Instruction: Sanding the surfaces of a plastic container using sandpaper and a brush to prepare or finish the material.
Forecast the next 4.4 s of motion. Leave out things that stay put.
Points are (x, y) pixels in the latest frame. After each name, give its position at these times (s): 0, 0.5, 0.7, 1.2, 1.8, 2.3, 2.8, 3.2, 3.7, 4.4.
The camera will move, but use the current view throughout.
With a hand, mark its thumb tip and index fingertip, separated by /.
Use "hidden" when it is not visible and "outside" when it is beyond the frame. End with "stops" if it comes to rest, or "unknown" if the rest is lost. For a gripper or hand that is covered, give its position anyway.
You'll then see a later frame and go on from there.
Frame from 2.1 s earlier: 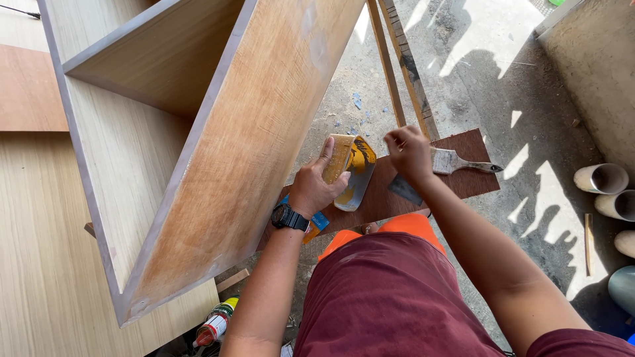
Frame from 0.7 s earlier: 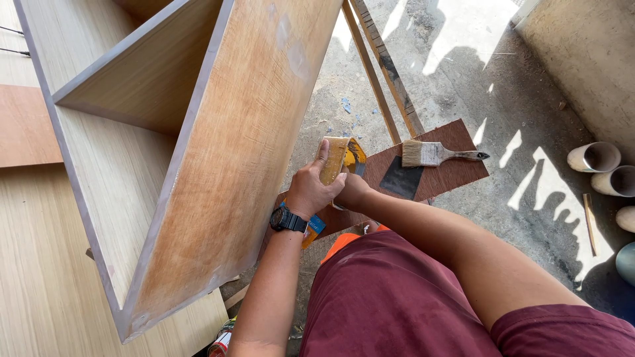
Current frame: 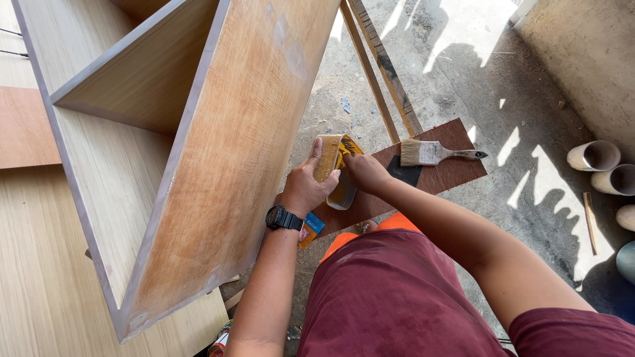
right hand: (351, 169)/(349, 165) (375, 128)/(380, 121) (369, 131)/(369, 105) (341, 190)/(343, 192) (335, 180)/(335, 182) (340, 168)/(340, 170) (366, 151)/(368, 153) (376, 124)/(390, 101) (336, 188)/(341, 180) (343, 174)/(345, 169)

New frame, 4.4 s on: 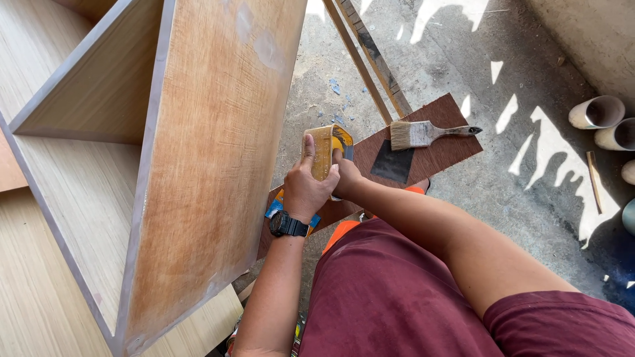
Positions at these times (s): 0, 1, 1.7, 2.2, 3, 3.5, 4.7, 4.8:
left hand: (335, 169)/(310, 133) (330, 163)/(305, 131) (333, 164)/(307, 131) (335, 165)/(309, 131) (336, 166)/(310, 133) (324, 162)/(298, 132) (337, 158)/(307, 128) (338, 159)/(308, 128)
right hand: (335, 166)/(336, 160) (363, 139)/(361, 144) (345, 171)/(344, 175) (336, 170)/(334, 166) (321, 157)/(328, 152) (365, 130)/(366, 122) (338, 172)/(338, 165) (338, 173)/(338, 165)

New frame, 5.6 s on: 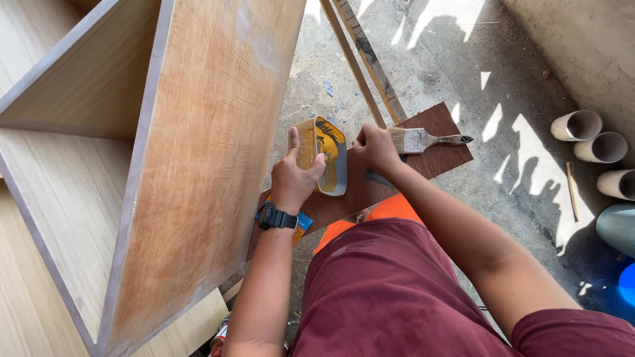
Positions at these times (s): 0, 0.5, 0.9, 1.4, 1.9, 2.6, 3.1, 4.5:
yellow-stained plastic container: (321, 154) (321, 160) (323, 156) (320, 158) (323, 169) (326, 169) (327, 168) (321, 169)
left hand: (321, 159)/(294, 128) (320, 168)/(293, 134) (332, 169)/(305, 133) (331, 170)/(305, 133) (330, 180)/(301, 147) (336, 183)/(308, 148) (335, 182)/(308, 146) (314, 174)/(287, 146)
right hand: (355, 143)/(360, 143) (355, 123)/(354, 121) (330, 178)/(329, 178) (334, 155)/(333, 160) (340, 187)/(342, 189) (328, 170)/(329, 171) (332, 181)/(335, 181) (359, 112)/(356, 119)

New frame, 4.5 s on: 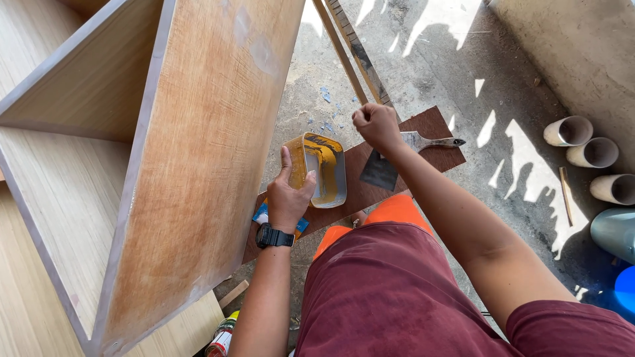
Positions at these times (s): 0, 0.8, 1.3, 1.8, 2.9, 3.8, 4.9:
yellow-stained plastic container: (317, 170) (323, 168) (324, 169) (323, 168) (320, 169) (319, 169) (304, 131)
left hand: (311, 175)/(284, 147) (334, 181)/(306, 148) (333, 182)/(305, 146) (328, 182)/(302, 147) (321, 181)/(295, 148) (319, 181)/(291, 151) (322, 175)/(287, 143)
right hand: (354, 116)/(352, 122) (325, 190)/(325, 187) (330, 181)/(331, 175) (328, 189)/(329, 186) (323, 164)/(323, 165) (322, 195)/(328, 193) (345, 119)/(341, 118)

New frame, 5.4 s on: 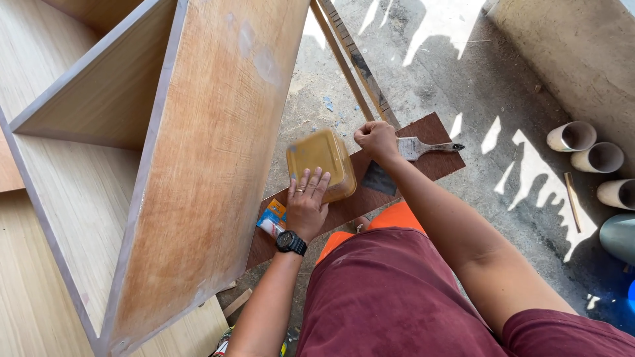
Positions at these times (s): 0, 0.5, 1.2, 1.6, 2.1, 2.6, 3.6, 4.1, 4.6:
yellow-stained plastic container: (320, 166) (314, 165) (294, 163) (325, 190) stops
left hand: (324, 202)/(329, 173) (317, 201)/(320, 168) (296, 188)/(258, 156) (297, 195)/(295, 187) (313, 141)/(317, 128) (330, 117)/(342, 112) (320, 114)/(324, 108) (306, 111)/(314, 129) (325, 117)/(320, 119)
right hand: (357, 131)/(355, 133) (353, 132)/(352, 132) (347, 130)/(349, 128) (358, 125)/(353, 126) (335, 126)/(345, 118) (337, 121)/(322, 106) (323, 119)/(311, 101) (335, 109)/(334, 113) (318, 121)/(325, 117)

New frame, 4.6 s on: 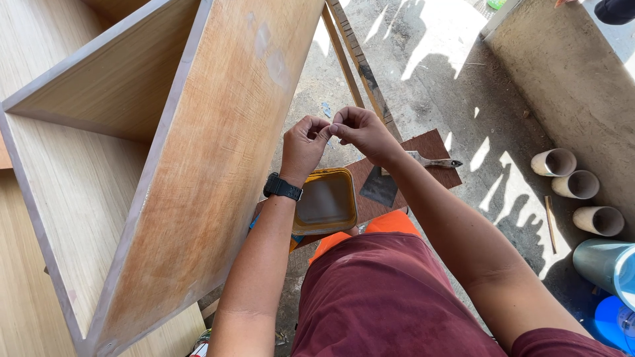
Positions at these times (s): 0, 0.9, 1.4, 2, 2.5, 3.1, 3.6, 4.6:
yellow-stained plastic container: (322, 200) (322, 200) (318, 200) (313, 189) (324, 188) (329, 187) stops
left hand: (334, 125)/(329, 127) (294, 167)/(288, 162) (287, 189)/(284, 186) (311, 174)/(286, 156) (333, 174)/(304, 152) stops
right hand: (327, 129)/(333, 125) (337, 131)/(337, 132) (354, 150)/(352, 155) (346, 182)/(341, 180) (335, 181)/(335, 182) (333, 183)/(333, 185) (333, 181)/(332, 182) (333, 181)/(331, 178)

